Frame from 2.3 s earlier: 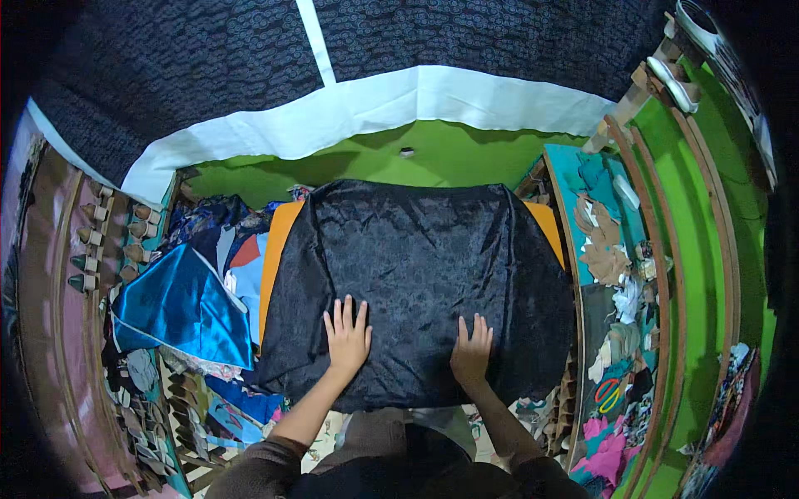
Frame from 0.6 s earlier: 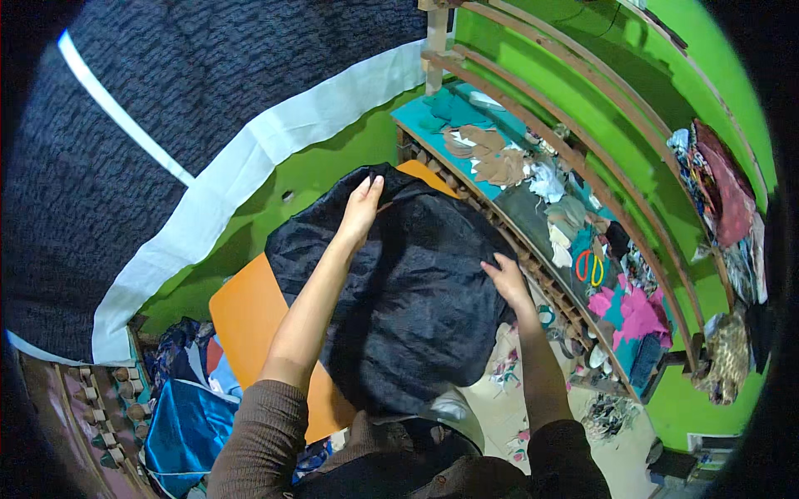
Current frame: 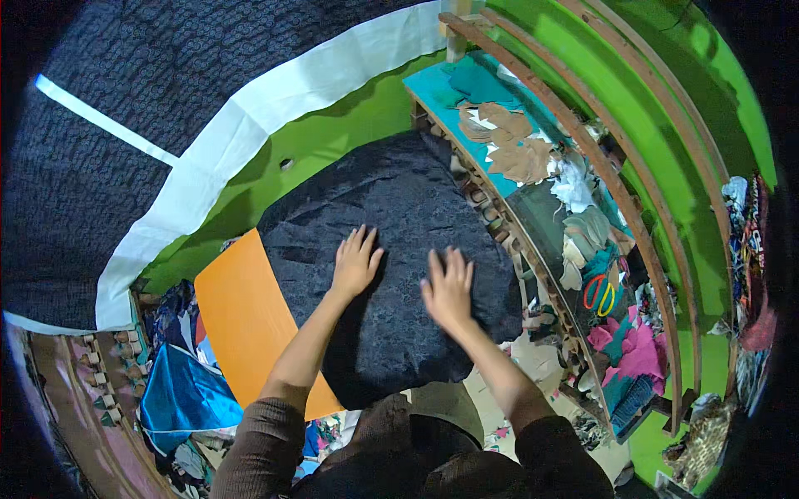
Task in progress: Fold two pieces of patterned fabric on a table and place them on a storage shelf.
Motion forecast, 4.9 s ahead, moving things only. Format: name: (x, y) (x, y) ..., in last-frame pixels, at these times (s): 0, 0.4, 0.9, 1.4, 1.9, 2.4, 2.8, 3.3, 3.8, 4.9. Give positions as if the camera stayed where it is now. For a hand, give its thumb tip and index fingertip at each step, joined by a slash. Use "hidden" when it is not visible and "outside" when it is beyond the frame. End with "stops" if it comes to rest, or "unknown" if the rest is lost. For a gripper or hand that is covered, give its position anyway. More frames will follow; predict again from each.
black patterned fabric: (397, 262) (384, 273) (374, 286) (371, 299) (317, 342) (321, 383) (300, 445) (323, 440) (324, 349) (302, 301)
left hand: (378, 250)/(370, 229) (317, 329)/(326, 308) (310, 338)/(315, 326) (293, 299)/(302, 284) (223, 352)/(209, 344) (244, 420)/(239, 414) (200, 464)/(186, 460) (216, 447)/(211, 443) (203, 355)/(201, 343) (310, 332)/(294, 310)
right hand: (426, 281)/(437, 251) (336, 365)/(337, 352) (329, 349)/(330, 344) (336, 373)/(354, 377) (418, 378)/(413, 364) (419, 402)/(412, 387) (358, 461)/(376, 439) (402, 387)/(386, 368) (427, 250)/(411, 234) (314, 294)/(307, 274)

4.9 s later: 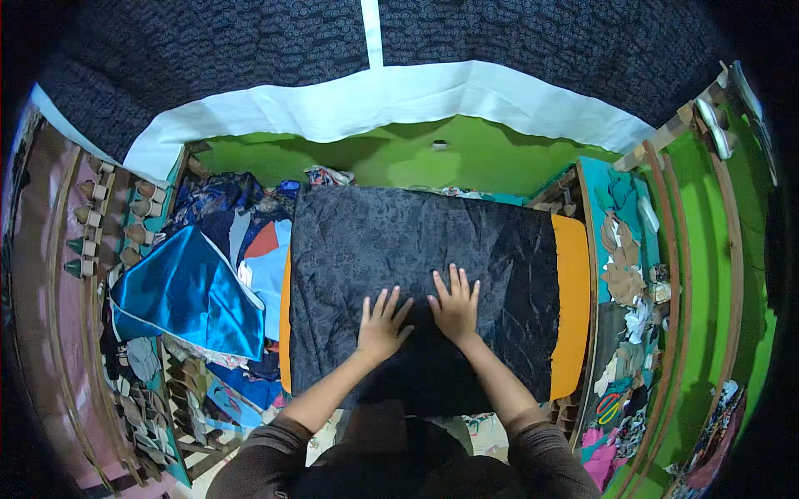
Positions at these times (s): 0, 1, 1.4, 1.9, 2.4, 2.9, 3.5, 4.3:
black patterned fabric: (422, 293) (418, 322) (414, 326) (391, 331) (396, 303) (409, 301) (417, 303) (397, 398)
left hand: (411, 326)/(410, 297) (351, 361)/(343, 357) (341, 368)/(336, 374) (316, 388)/(312, 388) (345, 370)/(337, 345) (299, 324)/(273, 320) (299, 331)/(282, 315) (289, 409)/(257, 385)
right hand: (437, 294)/(442, 272) (379, 376)/(377, 363) (341, 354)/(326, 345) (313, 326)/(307, 319) (374, 339)/(378, 315) (509, 325)/(545, 318) (505, 331)/(523, 315) (511, 412)/(543, 398)

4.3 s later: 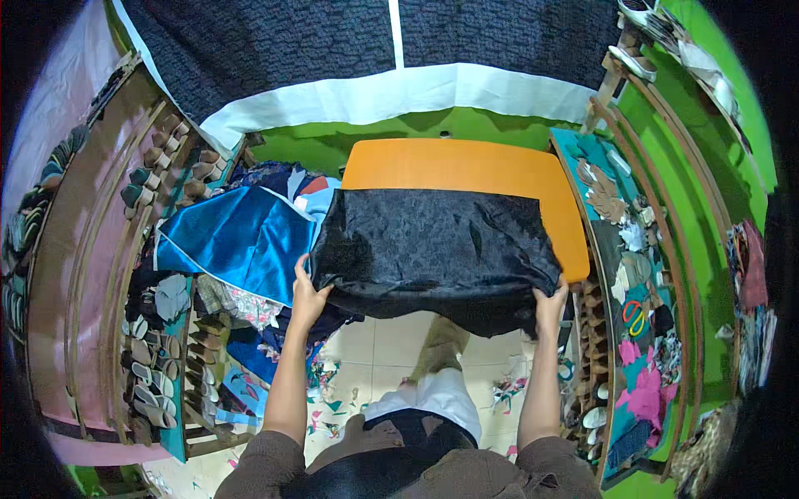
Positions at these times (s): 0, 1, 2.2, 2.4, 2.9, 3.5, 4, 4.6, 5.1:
black patterned fabric: (434, 256) (454, 223) (465, 201) (464, 206) (463, 218) (455, 217) (457, 217) (464, 194) (454, 209)
left hand: (334, 283)/(310, 253) (365, 165)/(348, 146) (441, 181)/(434, 165) (379, 186)/(366, 174) (378, 214)/(363, 211) (383, 252)/(377, 245) (358, 265)/(353, 260) (350, 196)/(344, 196) (345, 233)/(340, 234)
right hand: (538, 288)/(563, 273) (551, 174)/(561, 162) (473, 171)/(474, 157) (529, 172)/(534, 161) (536, 209)/(557, 209) (535, 247)/(545, 237) (546, 266)/(548, 259) (578, 196)/(576, 189) (568, 234)/(568, 238)

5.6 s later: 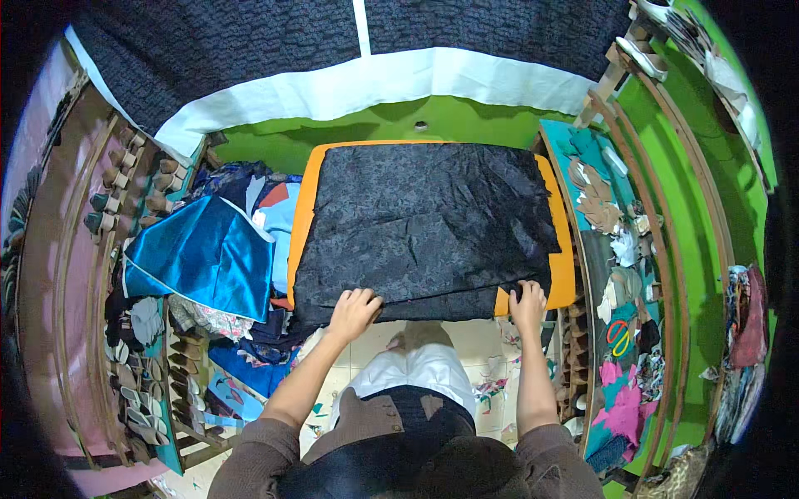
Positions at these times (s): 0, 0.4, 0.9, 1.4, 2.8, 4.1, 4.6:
black patterned fabric: (427, 231) (430, 233) (427, 239) (437, 232) (434, 200) stops
left hand: (378, 311)/(376, 299) (371, 317)/(366, 309) (342, 334)/(342, 326) (333, 274)/(314, 267) (335, 188)/(331, 187) (355, 188)/(348, 171) (329, 202)/(341, 181)
right hand: (515, 293)/(524, 282) (513, 295)/(515, 289) (532, 309)/(529, 306) (530, 269)/(550, 270) (522, 177)/(521, 178) (492, 173)/(498, 158) (410, 224)/(420, 201)

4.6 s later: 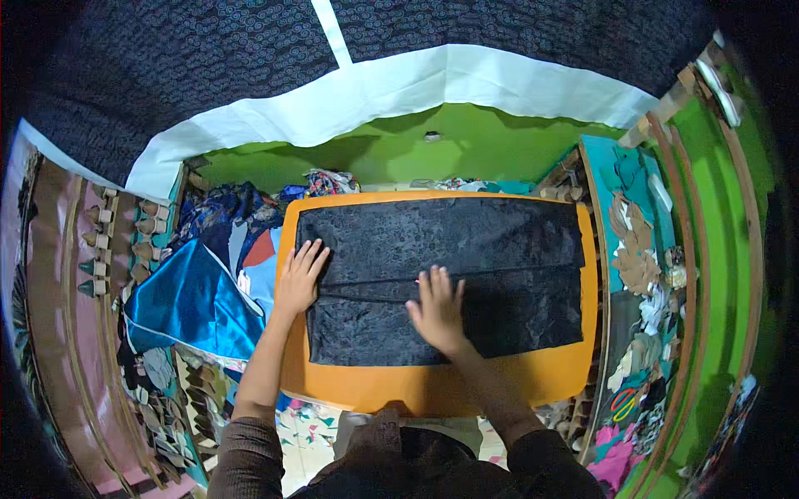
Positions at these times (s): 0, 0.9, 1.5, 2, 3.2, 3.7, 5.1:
black patterned fabric: (439, 277) (423, 297) (403, 332) (448, 292) (465, 277) (406, 317) (397, 326)
left hand: (315, 274)/(327, 248) (302, 274)/(322, 269) (306, 330)/(323, 326) (441, 218)/(455, 207) (371, 289)/(408, 277) (321, 326)/(348, 318) (363, 293)/(362, 260)
right hand: (411, 304)/(426, 274) (340, 327)/(342, 310) (359, 398)/(360, 397) (507, 273)/(510, 267) (425, 352)/(431, 321) (406, 398)/(390, 362) (464, 325)/(484, 311)

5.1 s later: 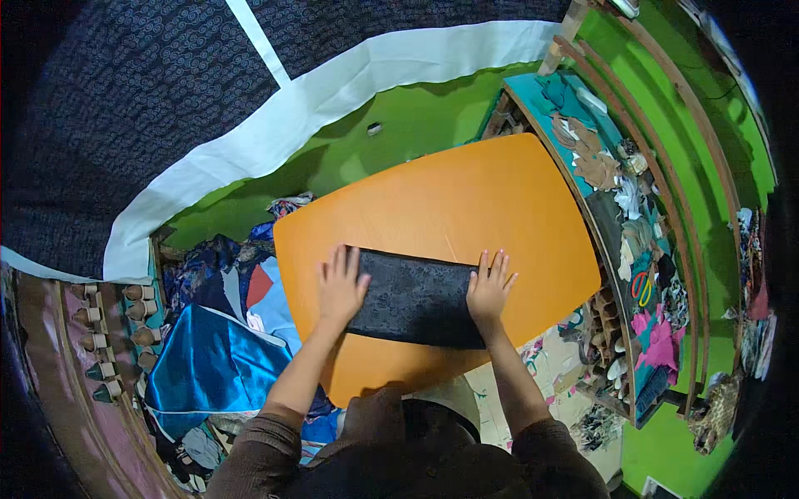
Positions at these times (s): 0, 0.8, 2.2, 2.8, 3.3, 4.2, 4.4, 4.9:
black patterned fabric: (415, 299) (391, 295) (384, 280) (403, 312) (397, 268) (394, 277) (407, 287) (479, 321)
left hand: (371, 282)/(359, 252) (352, 319)/(354, 290) (378, 341)/(388, 321) (379, 358)/(378, 335) (365, 283)/(354, 285) (370, 284)/(348, 277) (381, 296)/(376, 292) (456, 331)/(457, 325)
right hand: (472, 274)/(484, 254) (440, 298)/(446, 287) (445, 303)/(427, 302) (450, 322)/(434, 318) (422, 255)/(425, 247) (432, 270)/(443, 254) (430, 288)/(441, 275) (508, 332)/(512, 321)

